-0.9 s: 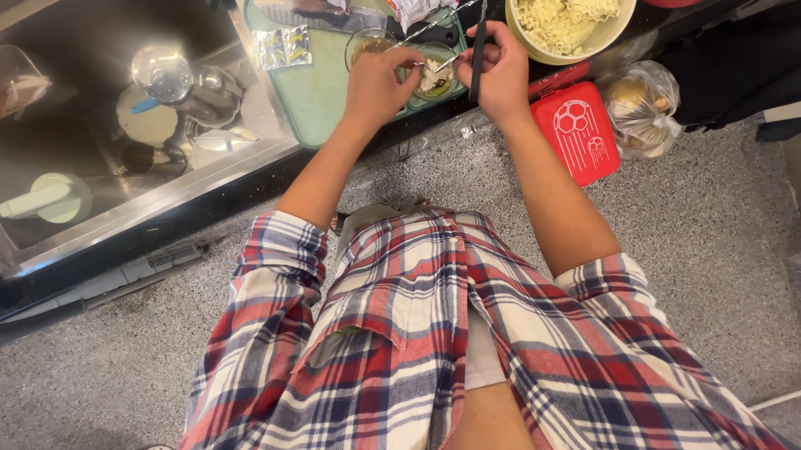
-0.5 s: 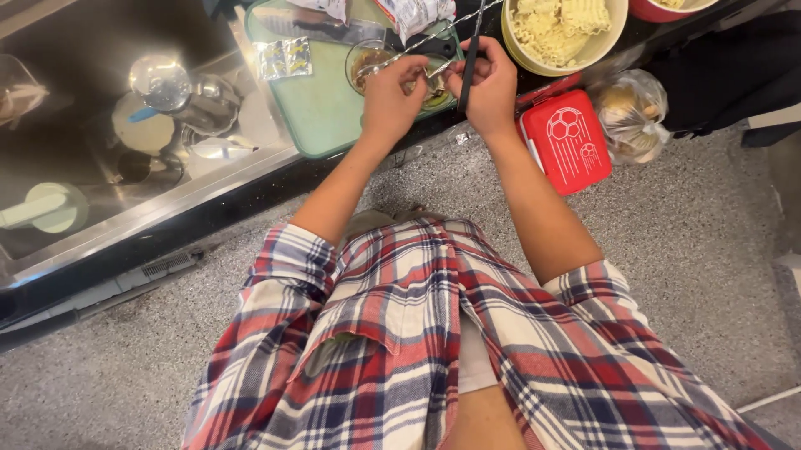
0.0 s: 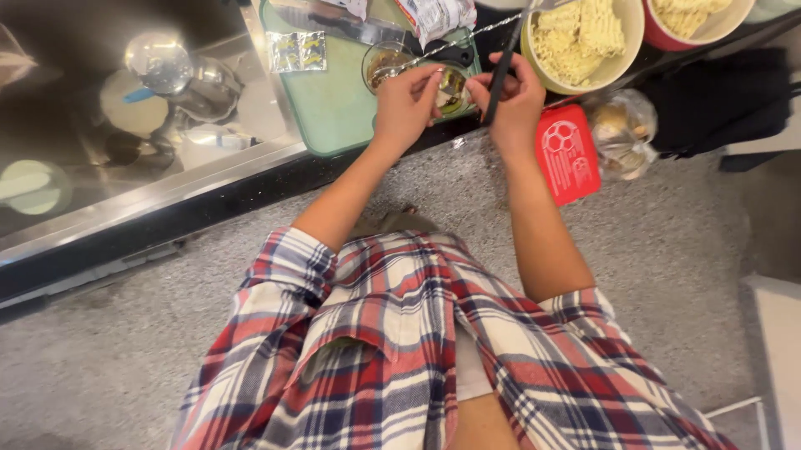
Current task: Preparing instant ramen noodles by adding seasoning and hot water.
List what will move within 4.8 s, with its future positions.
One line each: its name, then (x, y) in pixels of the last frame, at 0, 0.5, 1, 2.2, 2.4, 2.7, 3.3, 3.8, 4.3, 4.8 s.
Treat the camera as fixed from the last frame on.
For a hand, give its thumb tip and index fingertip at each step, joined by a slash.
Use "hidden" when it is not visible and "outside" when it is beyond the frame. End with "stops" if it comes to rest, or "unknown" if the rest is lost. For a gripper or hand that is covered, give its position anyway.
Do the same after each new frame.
black-handled scissors: (508, 53) (440, 48) (265, 91) (507, 97) (494, 81) (493, 74) (510, 101) (543, 114) (535, 100) (500, 97)
small silver foil seasoning sachet: (452, 85) (254, 42) hidden hidden hidden hidden hidden hidden hidden hidden
silver and yellow twin seasoning sachet: (297, 51) (297, 51) (297, 51) (431, 102) (452, 121) (445, 109) (433, 94) (483, 108) (476, 109) (466, 118)
left hand: (437, 77)/(442, 69) (240, 73)/(250, 66) (11, 72)/(49, 75) (390, 110)/(401, 98) (408, 116)/(416, 106) (426, 120)/(427, 107) (418, 106)/(427, 97) (446, 113)/(455, 103) (443, 112)/(446, 105) (448, 112)/(447, 110)
right hand: (467, 84)/(489, 58) (395, 86)/(411, 63) (246, 129)/(252, 104) (464, 130)/(483, 104) (453, 121)/(476, 86) (444, 111)/(466, 87) (450, 114)/(485, 93) (472, 126)/(512, 103) (480, 117)/(511, 103) (465, 119)/(487, 107)

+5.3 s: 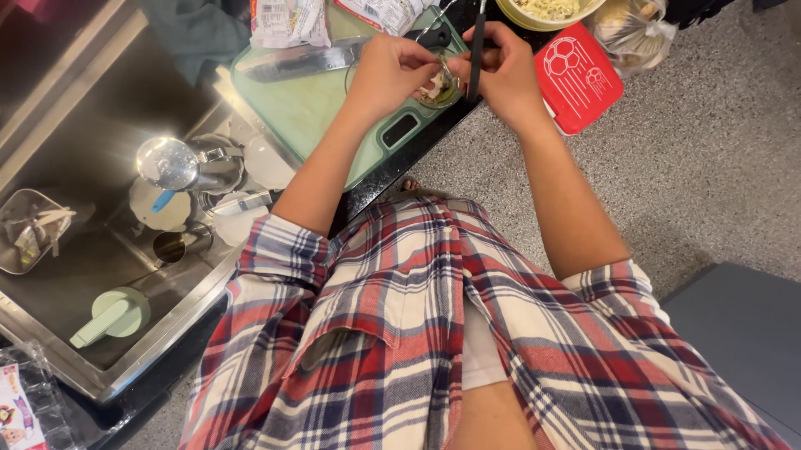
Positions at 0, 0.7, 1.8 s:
silver and yellow twin seasoning sachet: (447, 66) (442, 57) (441, 48)
right hand: (451, 69)/(467, 39) (447, 67)/(465, 31) (450, 59)/(467, 23)

